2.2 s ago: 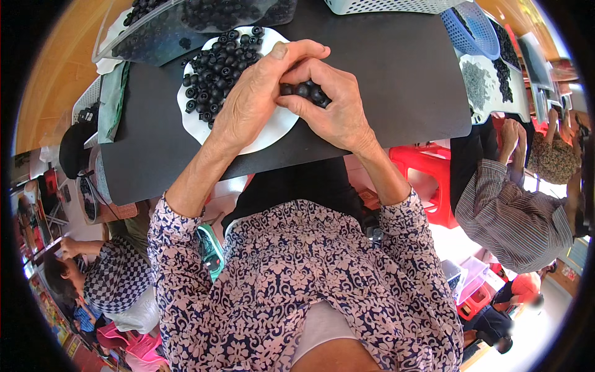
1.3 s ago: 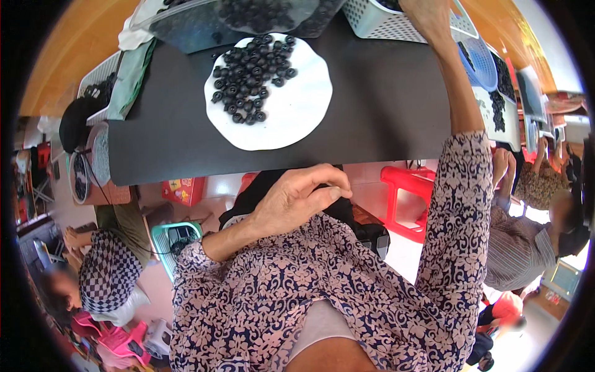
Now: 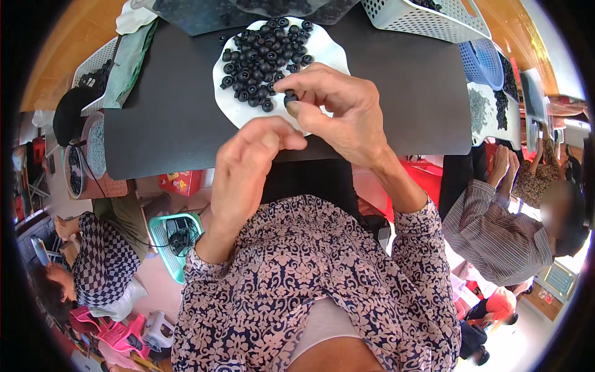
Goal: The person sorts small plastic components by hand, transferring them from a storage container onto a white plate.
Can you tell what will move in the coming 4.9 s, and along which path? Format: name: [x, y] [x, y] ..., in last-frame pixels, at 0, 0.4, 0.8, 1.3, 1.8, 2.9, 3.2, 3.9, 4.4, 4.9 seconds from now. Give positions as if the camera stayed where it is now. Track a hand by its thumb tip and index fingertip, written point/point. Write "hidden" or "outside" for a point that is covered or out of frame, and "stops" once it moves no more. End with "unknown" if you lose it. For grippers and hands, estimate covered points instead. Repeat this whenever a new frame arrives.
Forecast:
handful of black plastic parts: hidden hidden hidden hidden hidden hidden [355, 91] [355, 97] [338, 113] [340, 111]
small black plastic part: [290, 99] [291, 105] [298, 106] [304, 103] [312, 86] hidden hidden hidden hidden hidden
small black plastic part: hidden hidden hidden hidden hidden [305, 90] [332, 77] hidden hidden hidden
left hand: [274, 133]/[297, 130] [267, 99]/[293, 103] [273, 91]/[303, 95] [258, 111]/[267, 103] [260, 95]/[262, 76] [277, 90]/[287, 80] [259, 89]/[276, 76] [277, 95]/[288, 80] [295, 95]/[302, 95] [259, 89]/[266, 79]
right hand: [298, 114]/[279, 89] [295, 111]/[291, 91] [295, 115]/[299, 92] [294, 113]/[306, 97] [297, 97]/[309, 85] [299, 99]/[302, 77] [319, 89]/[320, 71] [324, 85]/[318, 77] [300, 105]/[301, 77] [299, 99]/[306, 83]

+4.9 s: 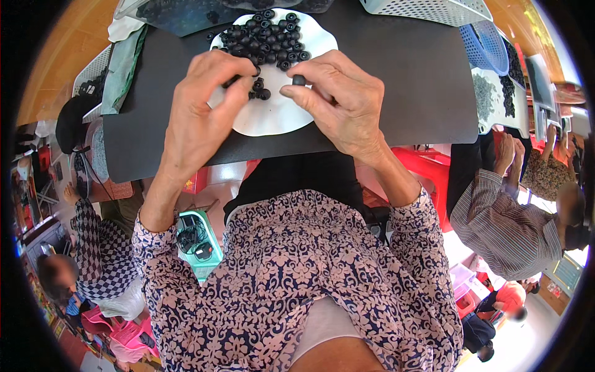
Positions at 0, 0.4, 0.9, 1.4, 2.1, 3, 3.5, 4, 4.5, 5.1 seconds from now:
handful of black plastic parts: [332, 99] [333, 98] [310, 103] [345, 69] [331, 85] [317, 89] [334, 97] [352, 82] [322, 91] [333, 79]
small black plastic part: hidden hidden hidden hidden [276, 75] [294, 77] hidden hidden hidden hidden
small black plastic part: hidden hidden hidden hidden hidden hidden hidden hidden [279, 82] [309, 68]
left hand: [245, 82]/[252, 72] [257, 98]/[267, 84] [273, 84]/[287, 89] [259, 91]/[255, 75] [271, 82]/[276, 74] [237, 74]/[250, 73] [245, 100]/[256, 81] [247, 100]/[251, 81] [271, 84]/[285, 80] [221, 77]/[226, 64]
right hand: [288, 90]/[293, 73] [309, 75]/[304, 66] [273, 109]/[270, 79] [306, 69]/[309, 58] [299, 86]/[292, 65] [284, 92]/[285, 69] [310, 66]/[296, 61] [311, 70]/[300, 65] [283, 103]/[281, 72] [297, 81]/[301, 62]

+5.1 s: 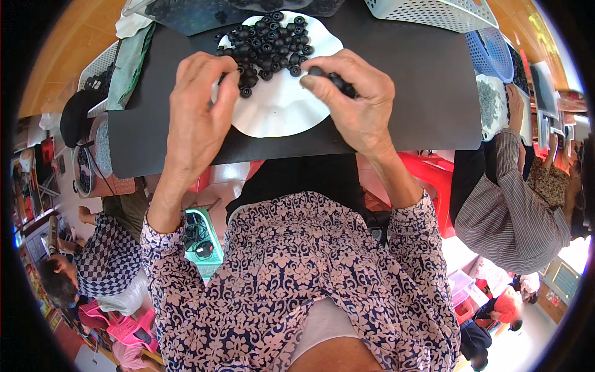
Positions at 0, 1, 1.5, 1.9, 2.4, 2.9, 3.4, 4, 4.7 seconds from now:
handful of black plastic parts: [339, 83] [359, 79] [361, 92] [372, 82] [369, 85] [333, 83] [326, 85] [318, 81] hidden
left hand: [228, 77]/[233, 64] [279, 78]/[294, 64] [281, 80]/[291, 74] [276, 82]/[295, 64] [275, 84]/[273, 70] [291, 63]/[301, 67] [269, 22]/[305, 41] [287, 23]/[331, 38] [205, 95]/[236, 86]
right hand: [303, 84]/[307, 65] [356, 48]/[344, 45] [347, 58]/[333, 58] [344, 70]/[331, 68] [343, 75]/[328, 75] [291, 85]/[295, 56] [288, 89]/[292, 67] [292, 82]/[296, 67] [340, 3]/outside

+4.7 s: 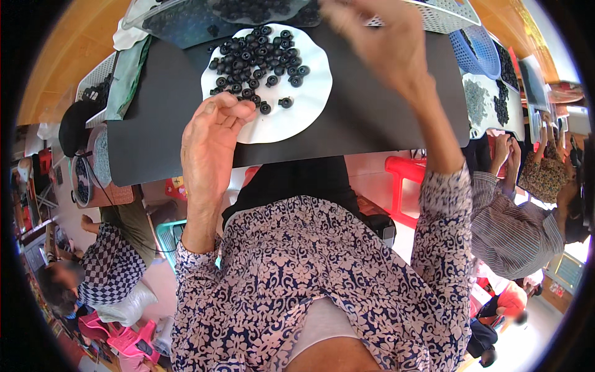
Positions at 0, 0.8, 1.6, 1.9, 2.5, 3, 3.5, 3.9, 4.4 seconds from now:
small black plastic part: hidden hidden hidden hidden hidden [286, 88] [298, 87] hidden hidden
left hand: [205, 106]/[234, 97] [262, 93]/[283, 84] [267, 93]/[273, 83] [240, 109]/[249, 88] [265, 110]/[279, 95] [281, 102]/[287, 94] [251, 89]/[254, 80] [262, 101]/[267, 85] [274, 77]/[293, 87]
right hand: [329, 16]/[330, 6] [281, 96]/[274, 78] [287, 104]/[289, 84] [284, 98]/[289, 82] [301, 83]/[300, 80] [297, 105]/[296, 81] [287, 95]/[290, 78] [317, 70]/[306, 66] [287, 99]/[286, 77]

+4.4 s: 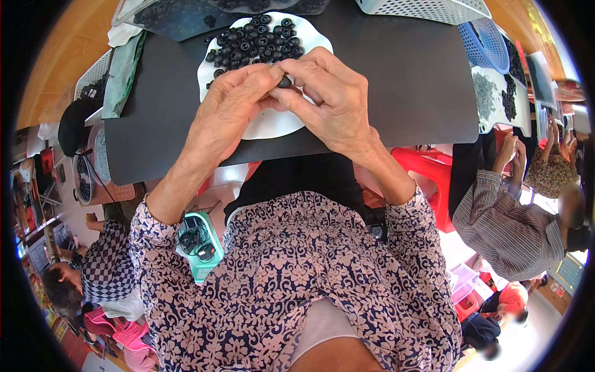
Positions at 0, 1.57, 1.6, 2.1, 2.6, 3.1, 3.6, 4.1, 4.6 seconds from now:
handful of black plastic parts: hidden [311, 90] [311, 91] [311, 93] [311, 95] [307, 97] [321, 84] [324, 65] hidden
left hand: [267, 69]/[289, 79] [247, 78]/[257, 69] [242, 77]/[250, 69] [243, 100]/[255, 85] [263, 85]/[275, 78] [256, 65]/[275, 68] [297, 56]/[322, 59] [214, 91]/[215, 74] [241, 109]/[247, 93]
right hand: [282, 92]/[280, 69] [276, 100]/[286, 85] [276, 100]/[287, 85] [309, 70]/[302, 73] [276, 104]/[270, 72] [272, 103]/[274, 79] [292, 82]/[296, 70] [308, 28]/[300, 50] [298, 40]/[291, 56]

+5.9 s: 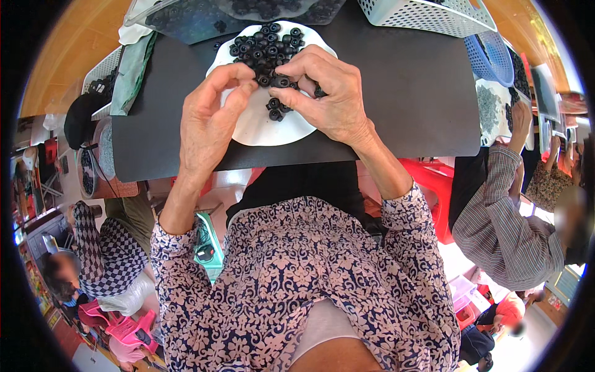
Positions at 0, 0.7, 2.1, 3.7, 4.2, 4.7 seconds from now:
handful of black plastic parts: [318, 91] [322, 75] [330, 78] [331, 69] [309, 88] [313, 85]
small black plastic part: hidden hidden hidden [276, 106] [280, 82] hidden
left hand: [250, 89]/[253, 78] [268, 106]/[272, 85] [273, 100]/[286, 84] [274, 114]/[279, 98] [268, 79]/[271, 59] [292, 61]/[303, 51]
right hand: [276, 92]/[281, 72] [290, 75]/[285, 63] [310, 57]/[305, 55] [303, 67]/[300, 58] [275, 97]/[276, 72] [281, 90]/[291, 73]

